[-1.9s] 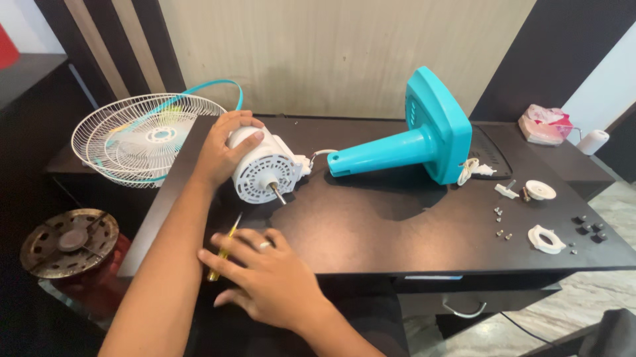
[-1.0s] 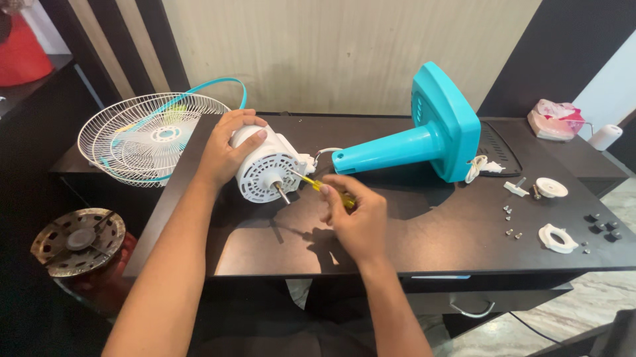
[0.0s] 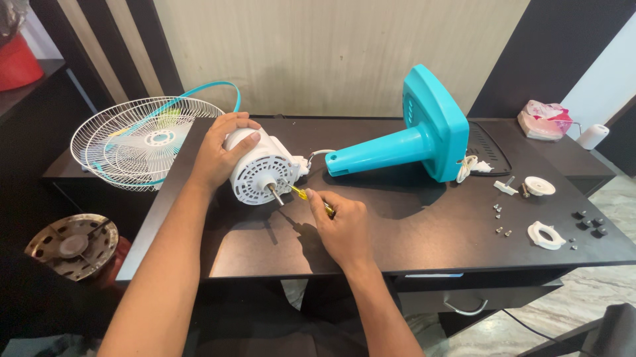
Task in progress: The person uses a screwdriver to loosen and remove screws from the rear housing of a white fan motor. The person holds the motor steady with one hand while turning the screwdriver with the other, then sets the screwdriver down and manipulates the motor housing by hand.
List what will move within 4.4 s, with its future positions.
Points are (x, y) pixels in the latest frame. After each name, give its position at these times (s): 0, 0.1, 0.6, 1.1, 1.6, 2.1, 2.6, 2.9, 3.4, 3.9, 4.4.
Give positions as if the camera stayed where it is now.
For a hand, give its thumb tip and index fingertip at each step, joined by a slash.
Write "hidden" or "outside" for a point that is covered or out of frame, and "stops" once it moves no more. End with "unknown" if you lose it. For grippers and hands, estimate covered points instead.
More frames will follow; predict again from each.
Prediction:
right hand: (309, 193)/(308, 194) (309, 194)/(309, 193) (307, 197)/(308, 196) (307, 200)/(308, 196) (302, 202)/(306, 193) (304, 199)/(307, 193) (299, 201)/(302, 192) (298, 203)/(295, 193) (301, 202)/(303, 197) (297, 203)/(295, 191) (306, 203)/(303, 190)

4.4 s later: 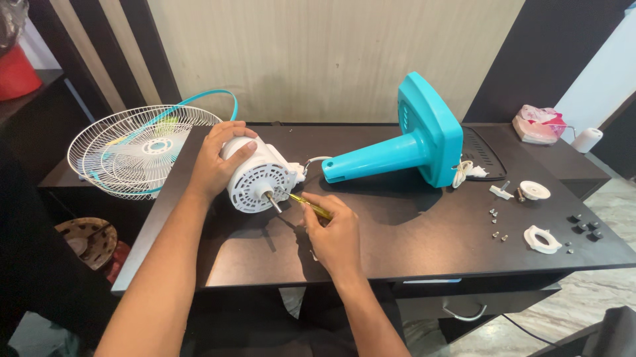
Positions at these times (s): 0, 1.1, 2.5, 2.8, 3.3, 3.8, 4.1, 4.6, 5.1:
yellow-handled screwdriver: (306, 204) (291, 201) (298, 205) (297, 205) (301, 211) (305, 203) (331, 193) (313, 199) (308, 199)
right hand: (305, 207)/(302, 194) (295, 211)/(286, 196) (293, 212)/(291, 190) (290, 212)/(290, 195) (292, 213)/(291, 197) (298, 204)/(305, 193) (314, 195)/(318, 189) (315, 197)/(310, 194) (309, 199)/(304, 195)

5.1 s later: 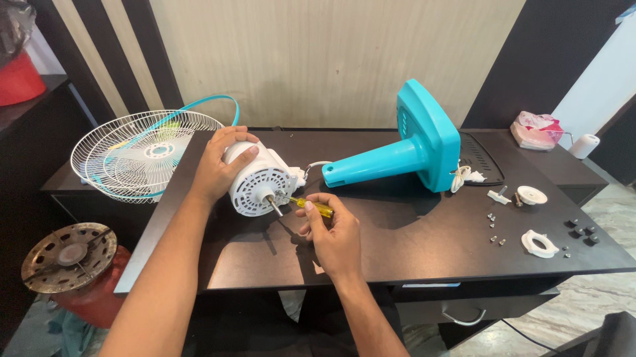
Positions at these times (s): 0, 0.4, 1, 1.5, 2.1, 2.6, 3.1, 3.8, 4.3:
yellow-handled screwdriver: (307, 204) (307, 204) (297, 203) stops
right hand: (308, 204)/(303, 200) (305, 206)/(302, 200) (304, 207)/(299, 198) (298, 212)/(303, 196) (307, 210)/(308, 196) (305, 212)/(310, 198) (296, 217)/(303, 201) stops

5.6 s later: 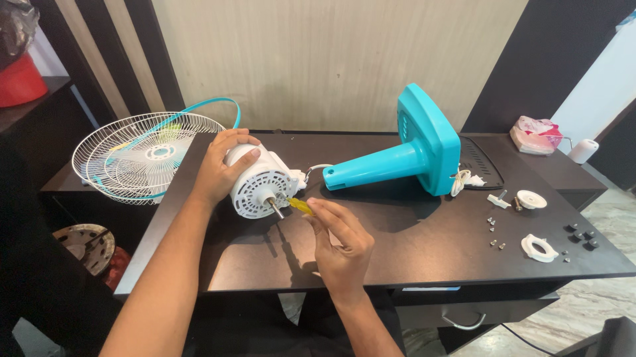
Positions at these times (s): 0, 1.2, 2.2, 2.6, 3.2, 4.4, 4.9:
yellow-handled screwdriver: (299, 205) (302, 204) (297, 204) (297, 203) (297, 202) (292, 195) (288, 197)
right hand: (305, 216)/(307, 200) (307, 214)/(311, 196) (303, 216)/(306, 204) (307, 215)/(307, 201) (312, 219)/(305, 204) (280, 193)/(288, 191) (278, 197)/(285, 194)

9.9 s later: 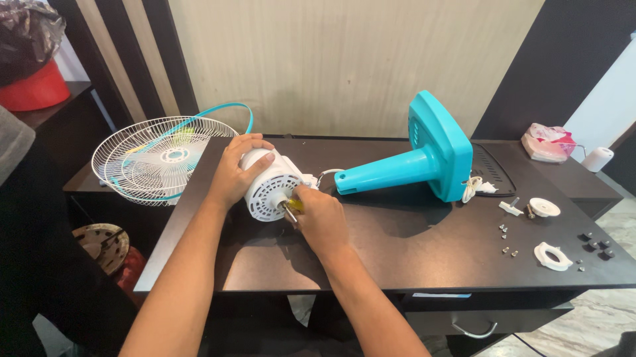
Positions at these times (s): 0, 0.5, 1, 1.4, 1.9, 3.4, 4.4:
yellow-handled screwdriver: (295, 204) (308, 205) (317, 206) (415, 230) (541, 262) (474, 262) (308, 223)
right hand: (287, 208)/(295, 199) (301, 209)/(310, 202) (312, 207)/(308, 195) (392, 214)/(397, 202) (523, 257)/(525, 250) (493, 231)/(463, 233) (314, 221)/(309, 230)

